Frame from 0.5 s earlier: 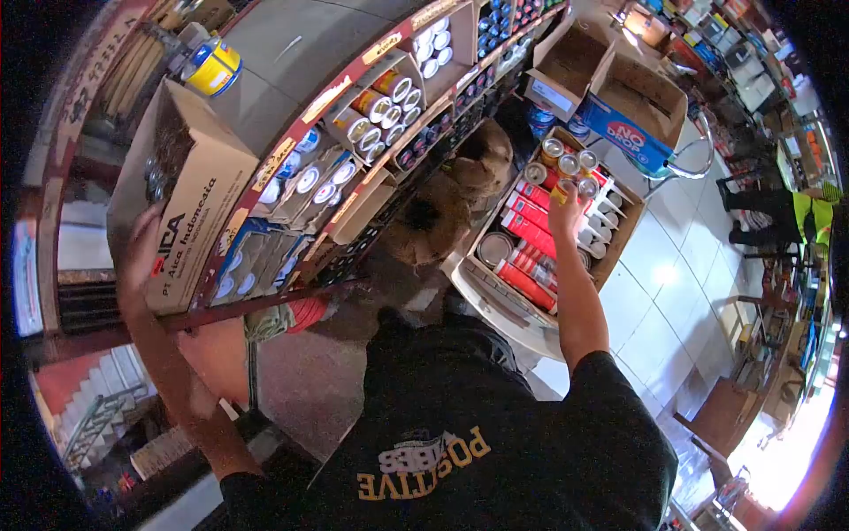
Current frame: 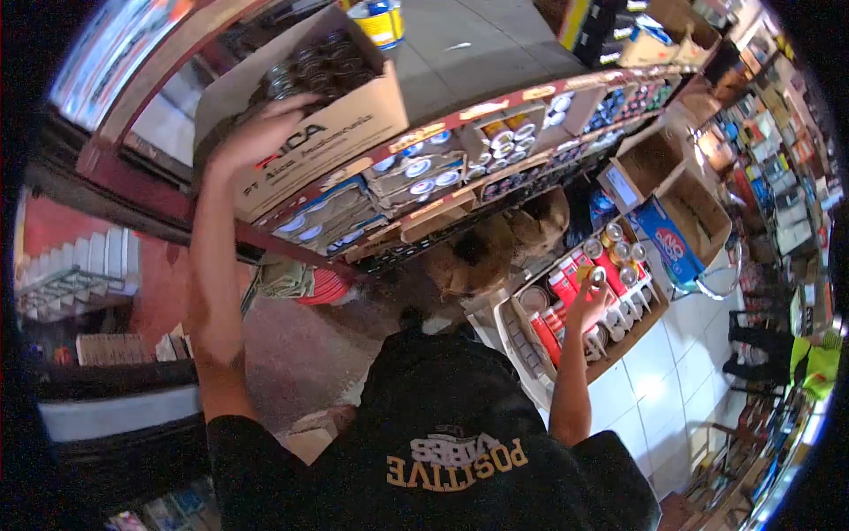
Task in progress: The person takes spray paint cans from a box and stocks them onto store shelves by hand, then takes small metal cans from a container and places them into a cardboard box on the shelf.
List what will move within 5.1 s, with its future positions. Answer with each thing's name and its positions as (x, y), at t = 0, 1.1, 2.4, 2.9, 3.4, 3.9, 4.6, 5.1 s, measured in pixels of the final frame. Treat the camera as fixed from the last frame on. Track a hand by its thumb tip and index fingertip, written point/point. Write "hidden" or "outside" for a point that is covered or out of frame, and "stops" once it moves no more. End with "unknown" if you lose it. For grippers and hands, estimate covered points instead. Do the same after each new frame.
small yellow-labelled metal can: (593, 276) (278, 117) hidden hidden hidden hidden hidden hidden
small yellow-labelled metal can: (629, 275) (629, 275) (629, 275) (628, 276) (631, 270) (629, 254) (321, 60) (365, 73)
left hand: (297, 113)/(316, 98) (264, 79)/(266, 89) (283, 119)/(288, 115) (273, 118)/(277, 114) (279, 121)/(286, 115) (285, 123)/(290, 113) (304, 72)/(308, 55) (326, 89)/(331, 83)
right hand: (587, 280)/(599, 279) (275, 116)/(289, 94) (456, 200)/(453, 181) (616, 272)/(639, 267) (624, 265)/(638, 265) (635, 256)/(641, 261) (320, 79)/(318, 28) (342, 87)/(339, 57)

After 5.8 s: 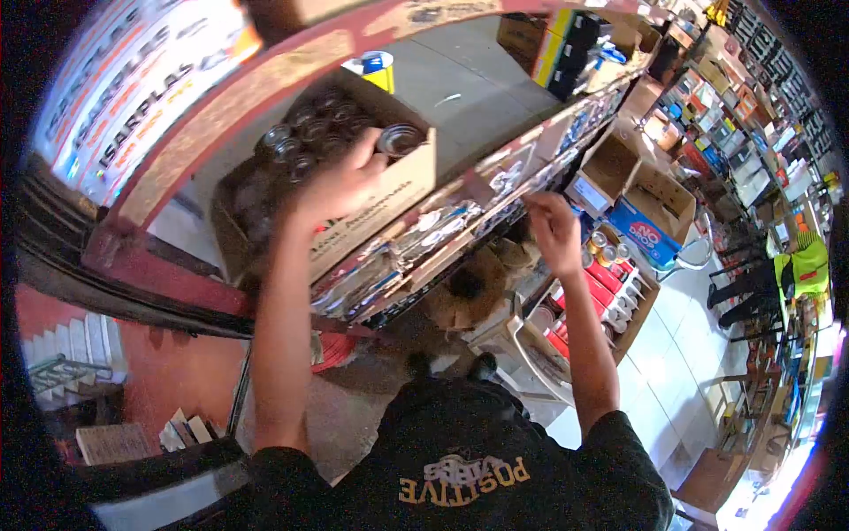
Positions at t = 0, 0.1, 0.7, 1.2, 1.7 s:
small yellow-labelled metal can: (398, 141) (415, 141) (526, 151) hidden hidden
left hand: (379, 157)/(382, 135) (376, 155)/(383, 136) (367, 152)/(376, 126) (422, 237)/(425, 215) (432, 237)/(432, 218)
right hand: (537, 210)/(531, 198) (550, 244)/(546, 233) (602, 292)/(610, 279) (615, 263)/(615, 258) (612, 267)/(617, 259)

